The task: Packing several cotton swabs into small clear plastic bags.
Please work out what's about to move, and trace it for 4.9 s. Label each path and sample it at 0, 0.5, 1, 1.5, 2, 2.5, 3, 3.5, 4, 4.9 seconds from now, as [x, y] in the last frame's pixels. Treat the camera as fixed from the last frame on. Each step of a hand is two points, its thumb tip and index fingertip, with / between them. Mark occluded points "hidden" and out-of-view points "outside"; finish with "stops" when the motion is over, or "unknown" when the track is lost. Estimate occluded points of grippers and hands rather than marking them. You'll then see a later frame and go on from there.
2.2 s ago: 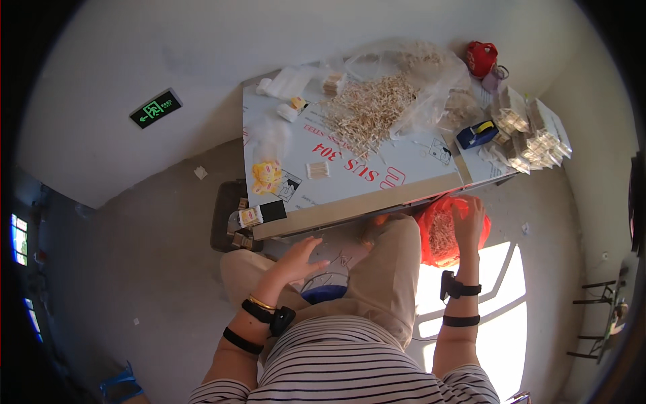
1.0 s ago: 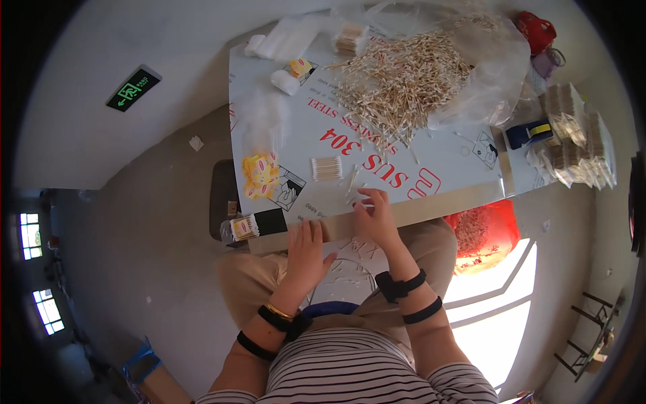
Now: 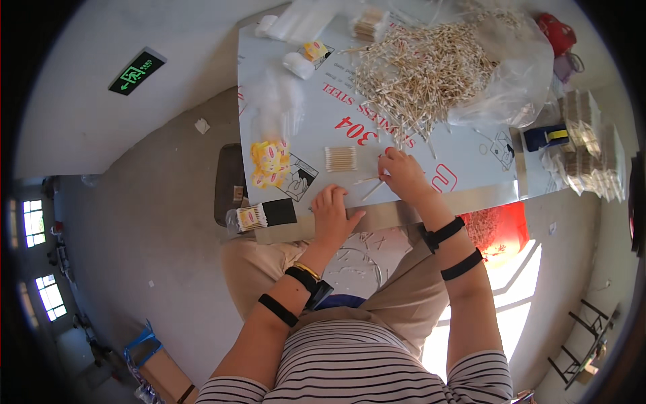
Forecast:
single cotton swab: [369, 179] [356, 181] [347, 173] hidden hidden hidden hidden hidden hidden hidden
single cotton swab: hidden hidden hidden hidden hidden hidden hidden [350, 166] [342, 227] [390, 296]
left hand: [361, 214]/[346, 193] [351, 211]/[342, 190] [348, 198]/[343, 178] [342, 202]/[336, 179] [345, 204]/[338, 177] [345, 204]/[339, 176] [348, 201]/[334, 172] [348, 200]/[334, 173] [331, 232]/[328, 230] [369, 296]/[378, 306]
right hand: [383, 176]/[384, 172] [375, 185]/[375, 176] [404, 169]/[405, 162] [365, 176]/[365, 169] [367, 181]/[369, 174] [366, 179]/[365, 167] [349, 166]/[350, 164] [353, 166]/[353, 163] [353, 231]/[354, 225] [409, 292]/[406, 288]

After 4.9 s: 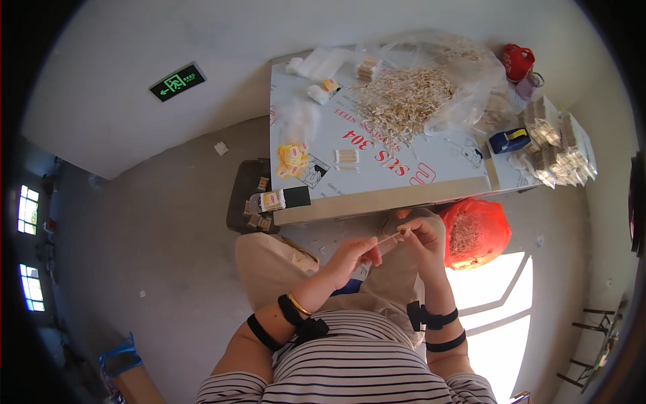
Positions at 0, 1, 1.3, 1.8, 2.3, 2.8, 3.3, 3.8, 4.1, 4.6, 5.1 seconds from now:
left hand: [371, 238]/[380, 255] [341, 188]/[337, 171] [336, 183]/[327, 167] stops
right hand: [403, 232]/[401, 229] [383, 191]/[383, 182] [356, 184]/[354, 169] [352, 177]/[348, 164] [351, 175]/[348, 164] [351, 170]/[348, 161] [352, 166]/[348, 156] [352, 165]/[348, 156] [352, 163]/[349, 153] [351, 172]/[352, 148] [343, 179]/[348, 153]

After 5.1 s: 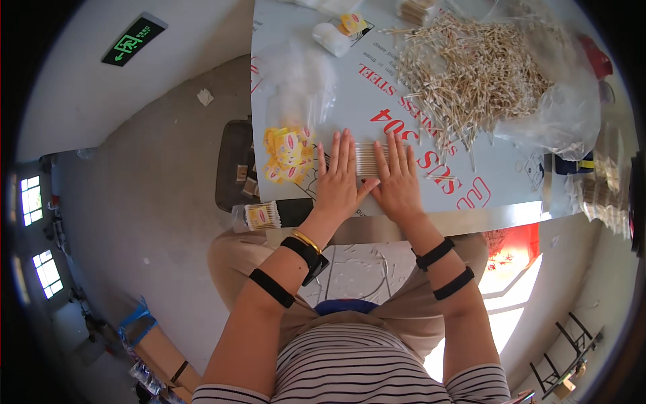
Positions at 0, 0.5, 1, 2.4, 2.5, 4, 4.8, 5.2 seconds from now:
single cotton swab: hidden hidden hidden hidden hidden hidden [419, 152] [384, 218]
left hand: [378, 180]/[350, 137] [373, 166]/[355, 132] [361, 175]/[353, 143] [365, 182]/[358, 147] [365, 182]/[357, 147] [360, 176]/[347, 144] [362, 180]/[348, 148] [375, 197]/[370, 194]
right hand: [366, 178]/[378, 141] [364, 178]/[377, 139] [360, 178]/[375, 139] [383, 155]/[384, 152] [382, 155]/[383, 152] [512, 256]/[518, 253] [423, 153]/[428, 155] [396, 222]/[396, 223]

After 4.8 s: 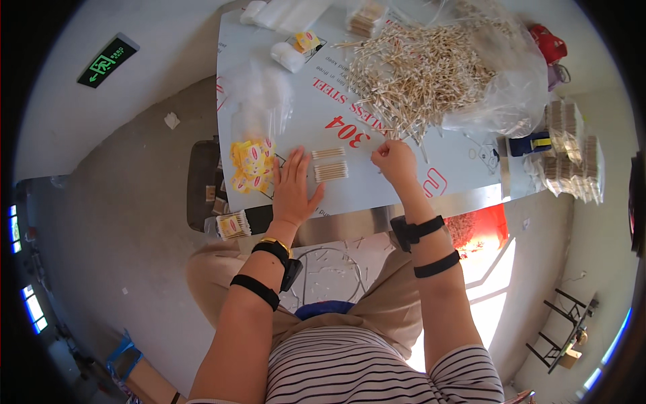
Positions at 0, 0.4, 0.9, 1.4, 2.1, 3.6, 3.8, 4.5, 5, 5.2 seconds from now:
single cotton swab: [376, 154] [348, 215] [374, 246] [408, 254] hidden hidden hidden hidden hidden hidden
single cotton swab: hidden hidden hidden hidden [385, 162] [337, 201] [332, 163] hidden hidden hidden
left hand: [324, 183]/[309, 154] [337, 196]/[333, 194] [360, 246]/[358, 247] [402, 255]/[397, 257] [381, 166]/[381, 161] [323, 204]/[319, 202] [309, 182]/[306, 177] [309, 158]/[319, 142] [309, 165]/[323, 153] [316, 177]/[306, 151]
right hand: [380, 154]/[384, 155] [359, 217]/[360, 218] [390, 244]/[380, 240] [422, 251]/[417, 250] [472, 240]/[481, 230] [356, 200]/[354, 198] [350, 165]/[351, 162] [365, 169]/[362, 165] [338, 191]/[348, 154] [330, 188]/[342, 147]

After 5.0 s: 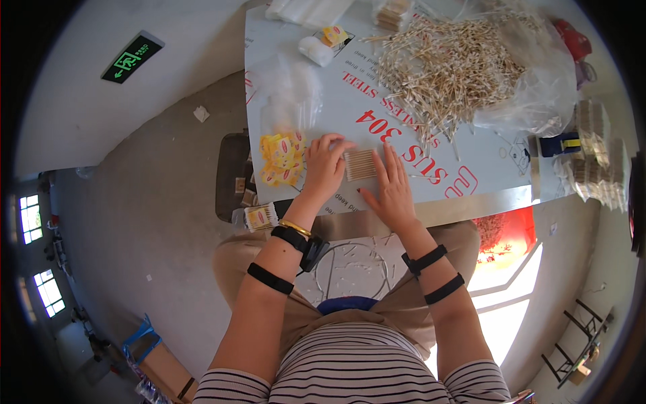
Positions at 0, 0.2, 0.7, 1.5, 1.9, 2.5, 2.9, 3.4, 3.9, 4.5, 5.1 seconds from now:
row of cotton swabs: [360, 165] [361, 166] [355, 167] [320, 192] [308, 202] hidden hidden hidden hidden [304, 203] [294, 208]
small clear bag with yellow label: [258, 216] [258, 216] [258, 216] [258, 216] [251, 219] [253, 218] [254, 217] [255, 216] [260, 214] [271, 210] [273, 211]
left hand: [339, 160]/[353, 148] [346, 172]/[336, 145] [355, 188]/[326, 155] [264, 226]/[246, 207] [295, 215]/[291, 198] [297, 222]/[295, 206] unknown
right hand: [368, 187]/[378, 150] [360, 184]/[372, 143] [352, 186]/[363, 145] [323, 205]/[329, 169] [316, 214]/[316, 178] unknown

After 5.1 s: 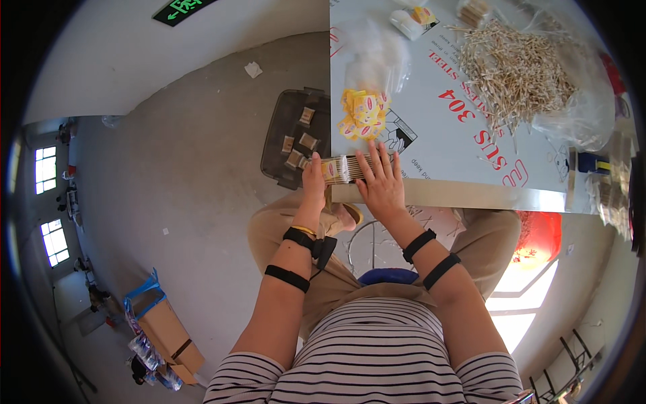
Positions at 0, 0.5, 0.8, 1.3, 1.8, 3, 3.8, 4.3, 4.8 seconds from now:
row of cotton swabs: [365, 166] [355, 169] [355, 168] [355, 168] [345, 169] hidden hidden hidden hidden
left hand: [313, 151]/[326, 161] [333, 157]/[333, 148] [339, 161]/[343, 155] [311, 152]/[317, 162] [313, 152]/[316, 162] [309, 158]/[321, 173] [315, 163]/[321, 158] [333, 160]/[334, 156] [331, 160]/[332, 156]

